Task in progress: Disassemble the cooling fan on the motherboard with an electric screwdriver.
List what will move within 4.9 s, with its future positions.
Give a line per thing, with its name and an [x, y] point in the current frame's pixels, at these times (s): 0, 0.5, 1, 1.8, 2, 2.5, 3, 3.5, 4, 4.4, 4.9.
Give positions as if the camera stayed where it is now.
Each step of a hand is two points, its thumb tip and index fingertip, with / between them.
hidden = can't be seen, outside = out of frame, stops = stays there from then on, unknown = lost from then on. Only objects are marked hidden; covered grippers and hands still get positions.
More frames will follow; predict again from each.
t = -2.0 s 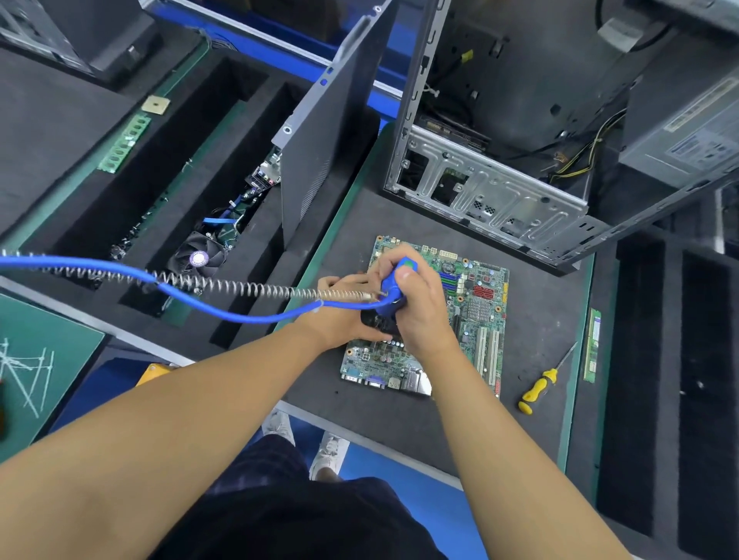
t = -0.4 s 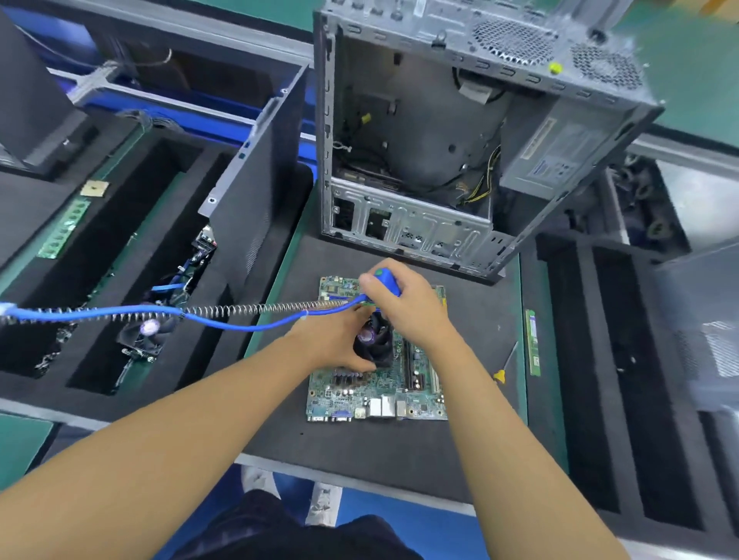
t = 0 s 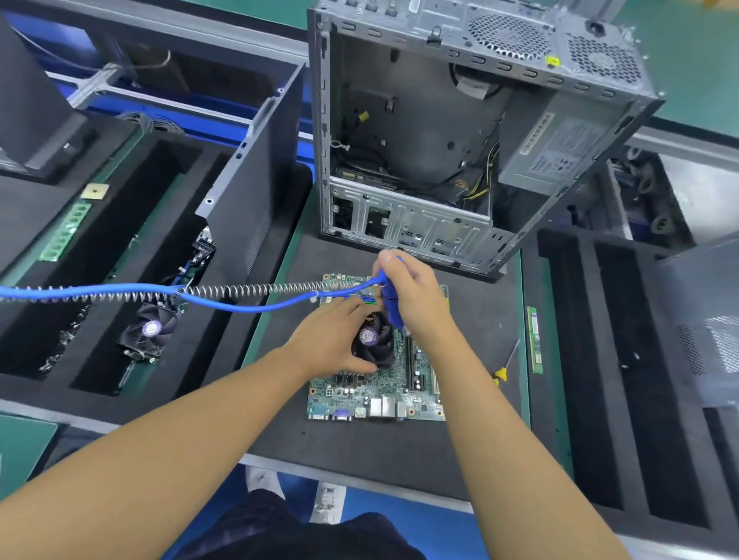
blue electric screwdriver: [390, 298] [343, 277] [340, 286] [331, 286] [333, 287] [335, 286] [341, 283] [382, 275] [424, 312] [423, 327] [417, 332]
left hand: [377, 368]/[377, 310] [347, 378]/[336, 318] [337, 362]/[333, 327] [338, 361]/[337, 324] [337, 362]/[337, 325] [337, 360]/[336, 322] [336, 359]/[329, 329] [337, 362]/[341, 320] [386, 392]/[386, 317] [391, 367]/[388, 333] [391, 364]/[388, 328]
right hand: [381, 255]/[379, 283] [339, 236]/[332, 260] [334, 250]/[328, 272] [323, 260]/[319, 281] [327, 264]/[322, 281] [327, 256]/[319, 274] [337, 257]/[327, 272] [378, 241]/[367, 259] [422, 278]/[414, 297] [425, 289]/[415, 307] [420, 299]/[410, 314]

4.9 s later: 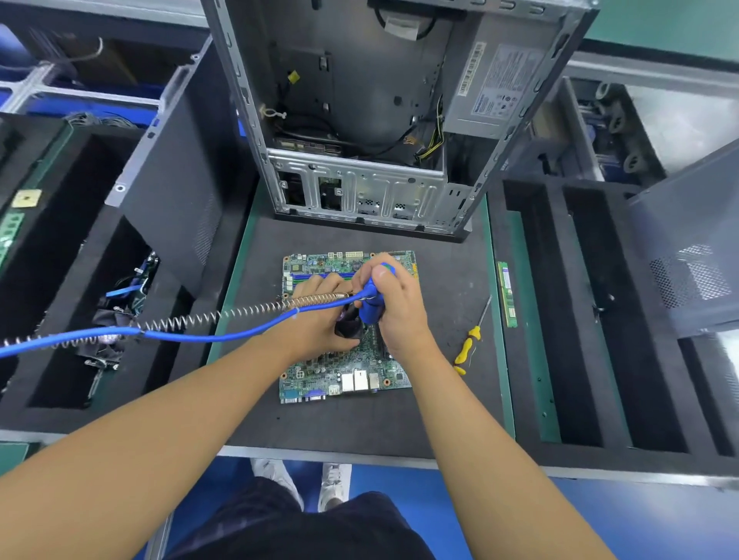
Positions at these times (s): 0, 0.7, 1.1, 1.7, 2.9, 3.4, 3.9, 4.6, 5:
blue electric screwdriver: [372, 300] [367, 297] [366, 289] [337, 264] outside outside outside outside outside
left hand: [358, 337]/[350, 301] [353, 337]/[347, 306] [351, 332]/[351, 294] [350, 315]/[340, 280] unknown
right hand: [371, 265]/[362, 283] [362, 265]/[356, 285] [361, 259]/[353, 275] [329, 235]/[319, 247] outside outside outside outside outside

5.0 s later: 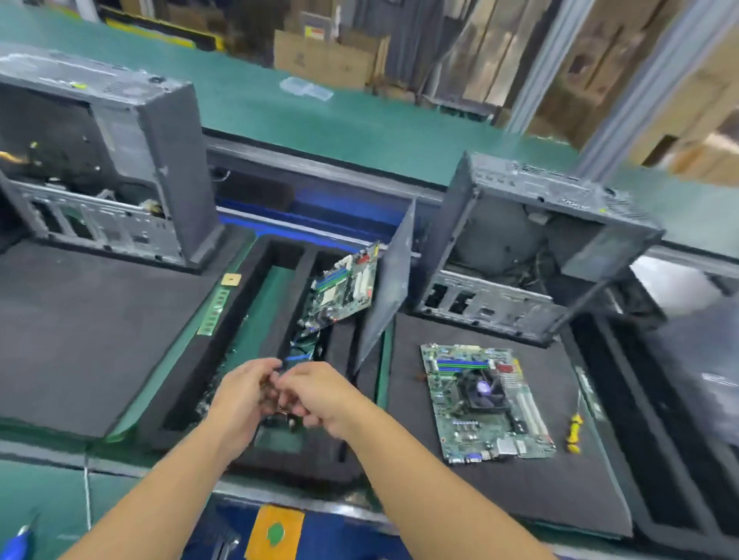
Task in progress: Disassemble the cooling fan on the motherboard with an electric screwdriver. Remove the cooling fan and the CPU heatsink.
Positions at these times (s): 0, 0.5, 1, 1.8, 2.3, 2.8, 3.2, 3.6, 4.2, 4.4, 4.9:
black cooling fan with heatsink: [483, 391] [479, 388] [475, 385] [474, 388] [506, 364] [570, 371] [634, 396] [721, 423] [730, 457] [721, 467] [696, 441]
black cable bundle: hidden hidden [658, 403] [658, 403] [658, 403] [658, 403] [658, 403] [658, 403] [658, 403] [654, 396] [643, 389]
left hand: [277, 368]/[277, 376] [445, 370]/[455, 372] [450, 372]/[445, 382] [434, 353]/[429, 362] [435, 345]/[439, 348] [537, 334]/[536, 342] [633, 384]/[618, 365] [693, 414]/[681, 402] [654, 433]/[656, 450] [645, 433]/[636, 436] [653, 423]/[647, 428]
right hand: [275, 380]/[275, 390] [477, 375]/[475, 378] [475, 403]/[471, 352] [479, 414]/[470, 361] [503, 362]/[497, 346] [577, 364]/[551, 364] [619, 408]/[613, 378] [700, 429]/[712, 416] [699, 464]/[714, 447] [687, 473]/[700, 455] [691, 465]/[675, 447]

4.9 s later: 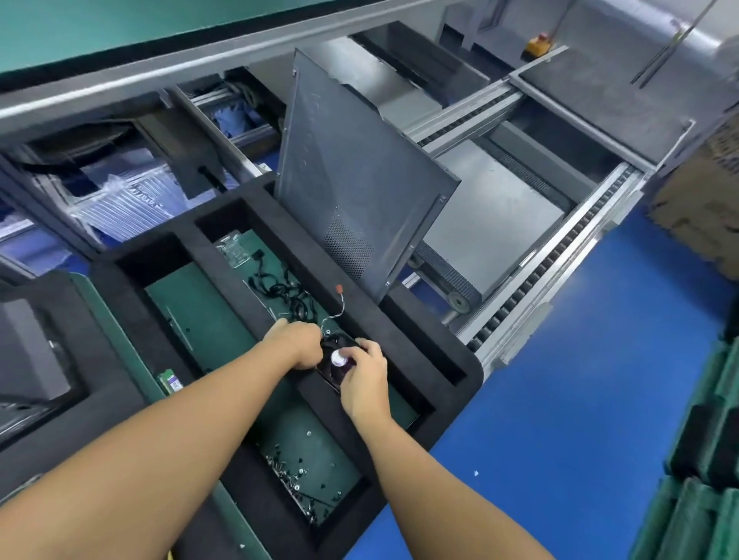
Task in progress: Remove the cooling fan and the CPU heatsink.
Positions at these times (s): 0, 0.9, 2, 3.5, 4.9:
left hand: [310, 344]/[311, 350] [266, 348]/[273, 331] outside outside outside
right hand: [358, 371]/[341, 356] [311, 376]/[295, 367] outside outside outside

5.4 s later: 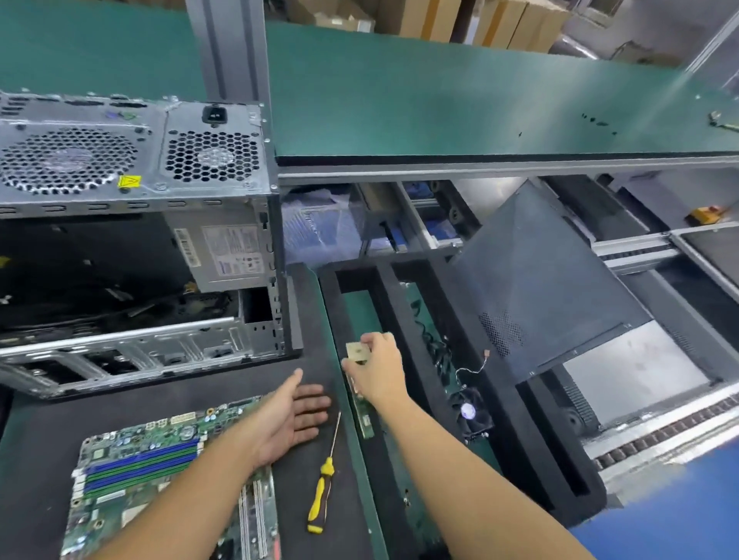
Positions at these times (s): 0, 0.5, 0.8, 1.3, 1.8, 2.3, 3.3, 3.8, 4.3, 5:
green motherboard: [173, 491] [173, 491] [173, 491] [170, 523] [166, 530] [150, 542] [172, 532] [167, 533] [169, 542] [352, 482]
square CPU chip: [358, 352] [342, 344] [339, 342] [345, 343] stops
left hand: [301, 371]/[325, 391] [287, 367]/[305, 379] [264, 373]/[280, 383] [47, 480]/[53, 462] [71, 491]/[73, 478] [71, 509]/[74, 509] [70, 496]/[76, 473] [64, 490]/[79, 471] [91, 468]/[96, 490] [269, 399]/[290, 398]
right hand: [343, 358]/[361, 338] [331, 354]/[347, 329] [328, 357]/[340, 330] [242, 445]/[256, 437] [210, 470]/[212, 463] [159, 532]/[140, 558] [265, 457]/[283, 450] [262, 451]/[267, 446] [245, 466]/[257, 458] [408, 386]/[425, 407]

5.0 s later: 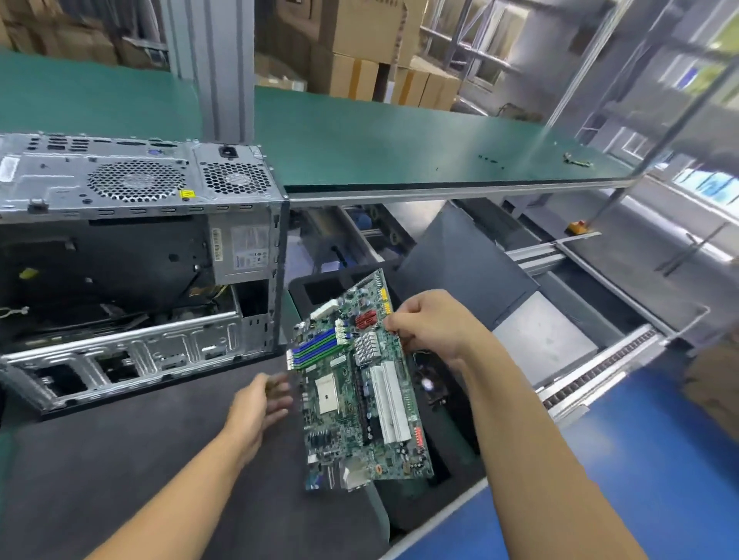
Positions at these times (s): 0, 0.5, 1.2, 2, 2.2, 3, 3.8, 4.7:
green motherboard: [356, 390] [465, 287] [474, 257] [423, 287] [412, 298] [408, 308] stops
yellow-handled screwdriver: [320, 429] [320, 429] [320, 429] [320, 429] [320, 429] [320, 429] [320, 429] [219, 493]
black cable bundle: [397, 342] [397, 342] [392, 360] [409, 379] [411, 379] [418, 370] [425, 387] [425, 387]
left hand: [266, 380]/[283, 379] [371, 325]/[381, 326] [406, 349]/[380, 316] [422, 393]/[414, 372] [424, 393]/[411, 379] [419, 393]/[412, 367] [392, 329]/[401, 338] [214, 484]/[223, 489]
right hand: [384, 323]/[398, 331] [485, 255]/[490, 263] [492, 226]/[501, 236] [437, 254]/[443, 260] [426, 267]/[434, 269] [425, 273]/[425, 279] [404, 310]/[394, 307] [214, 503]/[216, 501]

